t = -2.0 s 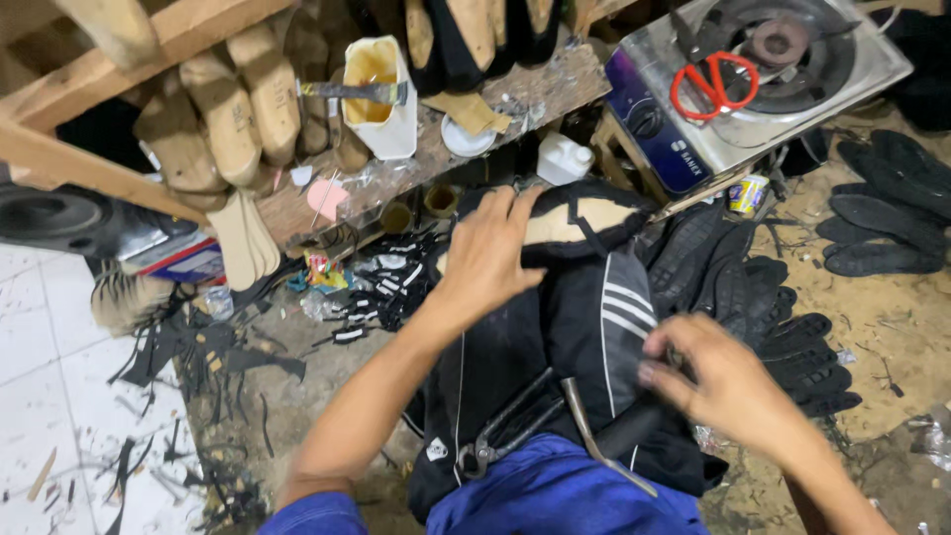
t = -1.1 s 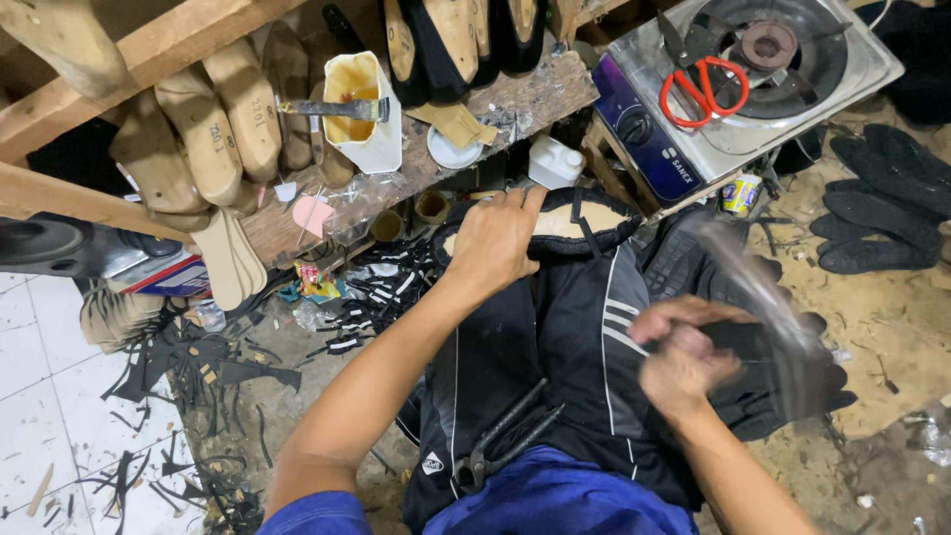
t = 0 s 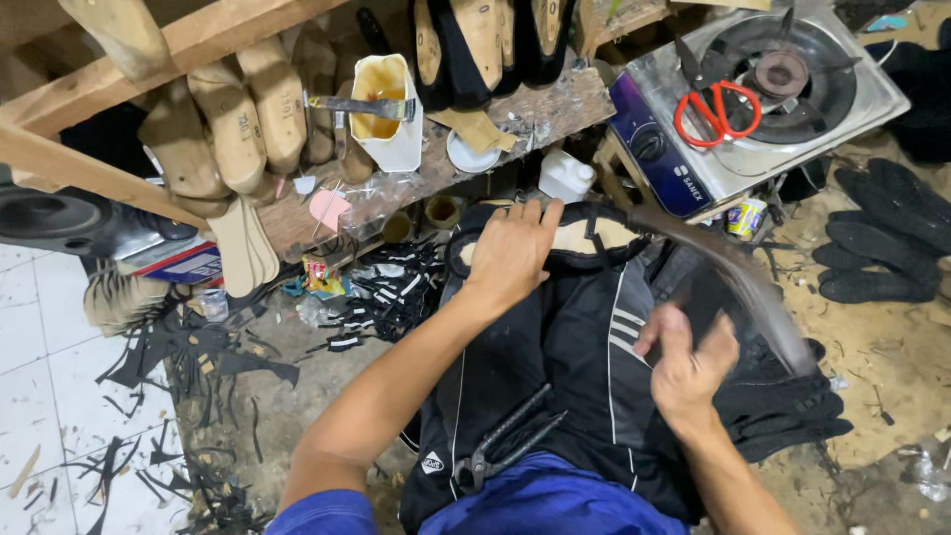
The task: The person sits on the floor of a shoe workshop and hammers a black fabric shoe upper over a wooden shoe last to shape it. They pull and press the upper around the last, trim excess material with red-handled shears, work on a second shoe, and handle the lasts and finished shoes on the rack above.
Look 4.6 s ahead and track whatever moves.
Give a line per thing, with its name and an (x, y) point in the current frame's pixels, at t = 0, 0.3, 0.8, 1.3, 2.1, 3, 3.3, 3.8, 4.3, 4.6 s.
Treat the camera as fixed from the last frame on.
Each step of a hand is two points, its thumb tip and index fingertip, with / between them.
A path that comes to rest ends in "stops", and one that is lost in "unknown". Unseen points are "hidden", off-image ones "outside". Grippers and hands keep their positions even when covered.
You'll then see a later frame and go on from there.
black fabric shoe on wooden last: (562, 238) (559, 234) (579, 274) (549, 273) (539, 278) (541, 253) (544, 252) (543, 248) (553, 246) (552, 244)
black-handled metal hammer: (713, 290) (652, 269) (641, 461) (576, 431) (576, 431) (576, 431) (576, 431) (576, 431) (598, 369) (638, 329)
tan cardboard strip: hidden hidden hidden (487, 128) (490, 126) (576, 187) (557, 245) (550, 247) (558, 243) (557, 242)
left hand: (543, 274)/(553, 206) (542, 270)/(550, 201) (584, 310)/(574, 250) (489, 278)/(493, 267) (483, 286)/(485, 278) (472, 244)/(473, 227) (461, 238)/(479, 223) (480, 244)/(468, 226) (492, 240)/(482, 222) (492, 236)/(481, 220)
right hand: (674, 301)/(667, 300) (637, 304)/(639, 295) (691, 371)/(689, 374) (523, 158)/(524, 144) (507, 135)/(510, 120) (653, 177)/(649, 178) (627, 236)/(626, 233) (632, 276)/(655, 254) (633, 394)/(638, 355) (577, 325)/(586, 323)

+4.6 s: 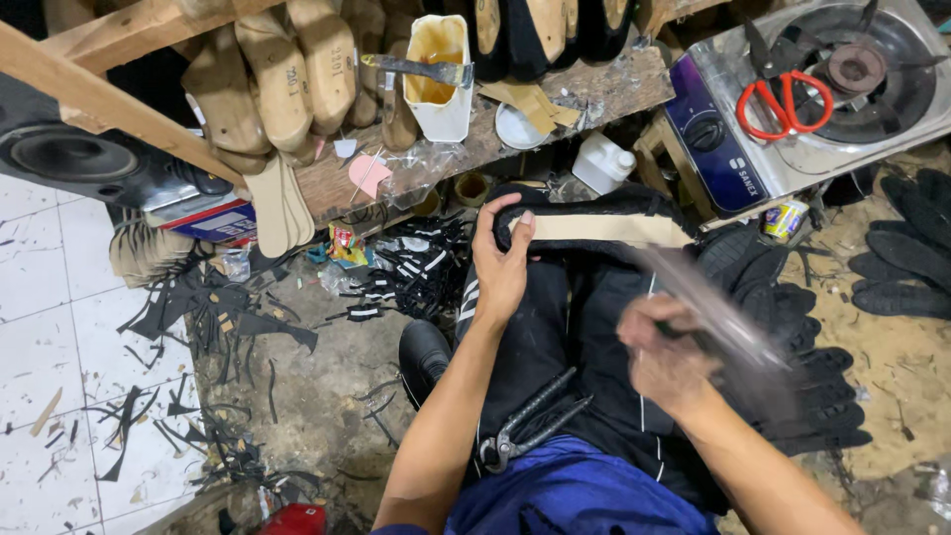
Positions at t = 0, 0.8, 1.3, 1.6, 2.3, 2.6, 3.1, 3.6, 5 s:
black fabric shoe on wooden last: (591, 229) (595, 232) (597, 232) (600, 232) (600, 233) (596, 232) (607, 227) (604, 232) (227, 80)
black-handled metal hammer: (710, 320) (833, 372) (828, 384) (778, 290) (742, 280) (700, 305) (592, 264) (596, 291) hidden
left hand: (531, 216)/(520, 198) (525, 218)/(515, 200) (522, 217)/(512, 198) (521, 218)/(512, 198) (521, 216)/(513, 196) (525, 218)/(515, 198) (495, 208)/(522, 200) (499, 211)/(525, 205) (273, 188)/(266, 166)
right hand: (618, 313)/(626, 312) (704, 355)/(722, 324) (701, 330)/(683, 337) (715, 307)/(713, 316) (691, 281)/(705, 275) (629, 294)/(642, 279) (584, 293)/(597, 273) (582, 317)/(589, 302) (639, 293)/(631, 297)

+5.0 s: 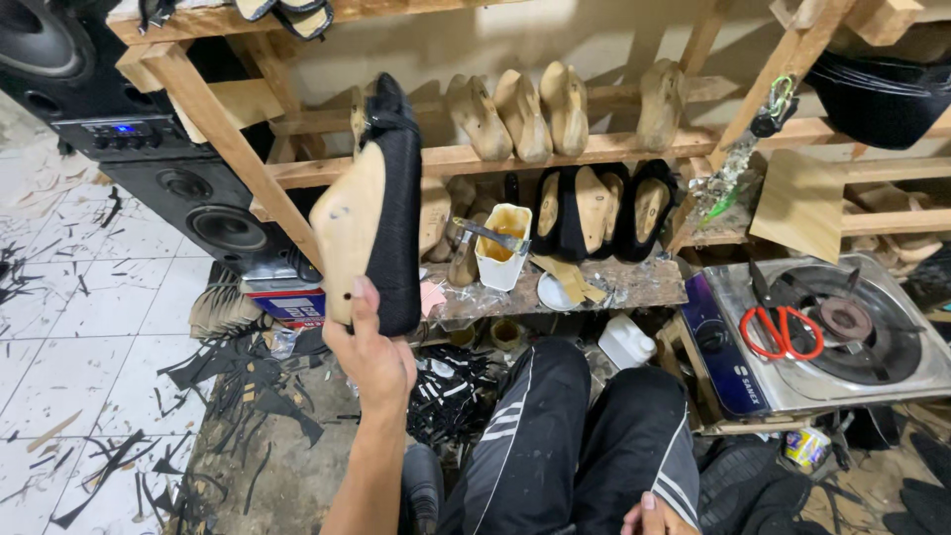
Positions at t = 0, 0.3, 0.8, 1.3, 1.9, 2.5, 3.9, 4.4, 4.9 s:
black fabric shoe on wooden last: (371, 215) (342, 230) (372, 238) (318, 120) (329, 139) stops
bare wooden shoe last: (361, 113) (361, 113) (361, 113) (361, 113) (388, 119) (464, 264) (569, 406) stops
left hand: (357, 288)/(357, 272) (337, 294)/(338, 282) (373, 283)/(365, 268) (329, 127)/(306, 115) (405, 116)/(388, 103) (469, 343)/(445, 298) (495, 395)/(508, 379) (495, 374)/(508, 360) (494, 375)/(505, 360)
right hand: (643, 482)/(635, 486) (651, 489)/(633, 513) (658, 496)/(642, 520) (659, 489)/(644, 519) (657, 492)/(641, 521) (617, 468)/(606, 464) (604, 433)/(625, 406) (603, 431)/(633, 411) (603, 424)/(630, 402)

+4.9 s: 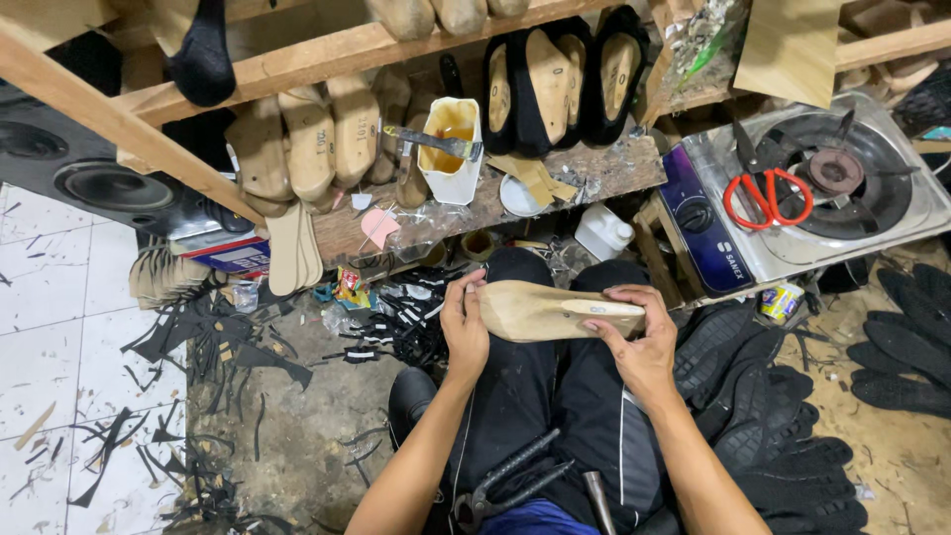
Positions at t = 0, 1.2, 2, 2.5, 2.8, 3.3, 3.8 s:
bare wooden shoe last: (556, 312) (548, 313) (546, 322) stops
right hand: (588, 321)/(613, 295) (582, 321)/(606, 297) (694, 233)/(680, 230) outside outside outside outside

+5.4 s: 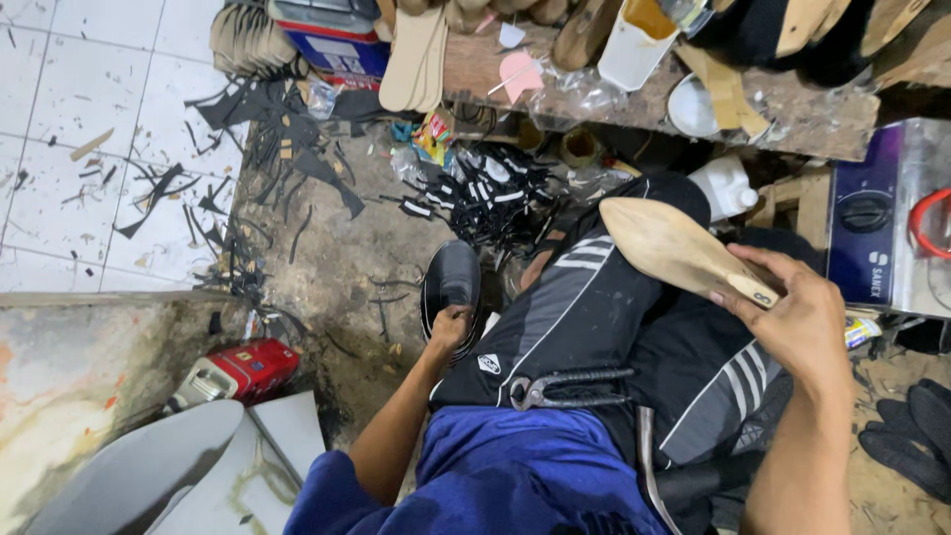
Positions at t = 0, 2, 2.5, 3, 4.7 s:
bare wooden shoe last: (687, 256) (647, 233) (638, 233) (642, 243) (624, 236)
right hand: (714, 295)/(738, 244) (668, 271)/(690, 226) (664, 271)/(686, 229) (673, 289)/(698, 249) (646, 273)/(684, 257)

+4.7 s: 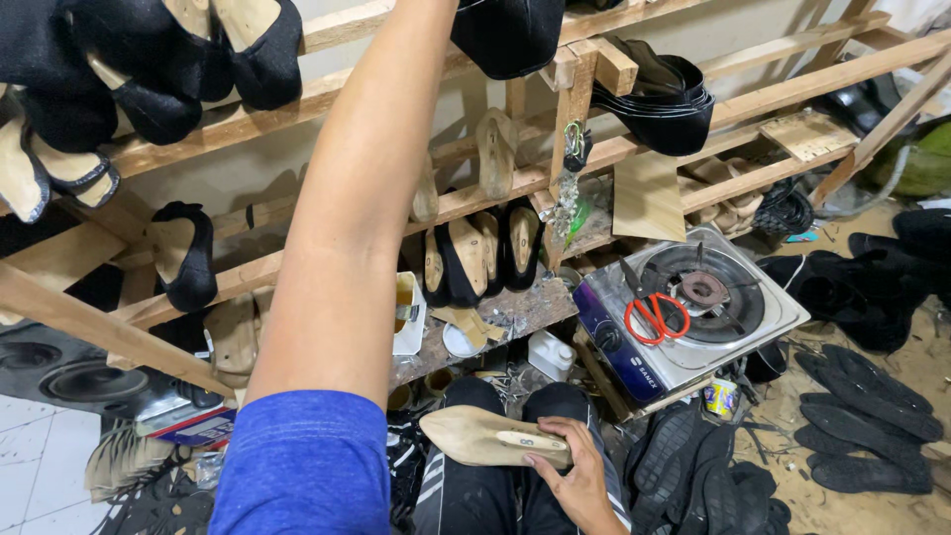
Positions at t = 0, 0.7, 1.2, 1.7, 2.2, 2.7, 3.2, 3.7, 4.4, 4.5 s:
bare wooden shoe last: (493, 440) (489, 441) (482, 441) (519, 462) (509, 453) (506, 464) (468, 408) stops
black insole: hidden hidden (492, 328) (416, 433) (445, 391) (450, 409) hidden hidden hidden hidden
right hand: (529, 458)/(544, 428) (523, 461)/(540, 431) (536, 450)/(541, 420) (528, 483)/(524, 440) (536, 530)/(545, 484) outside/(555, 491) (526, 518)/(524, 450) (519, 495)/(522, 455) stops

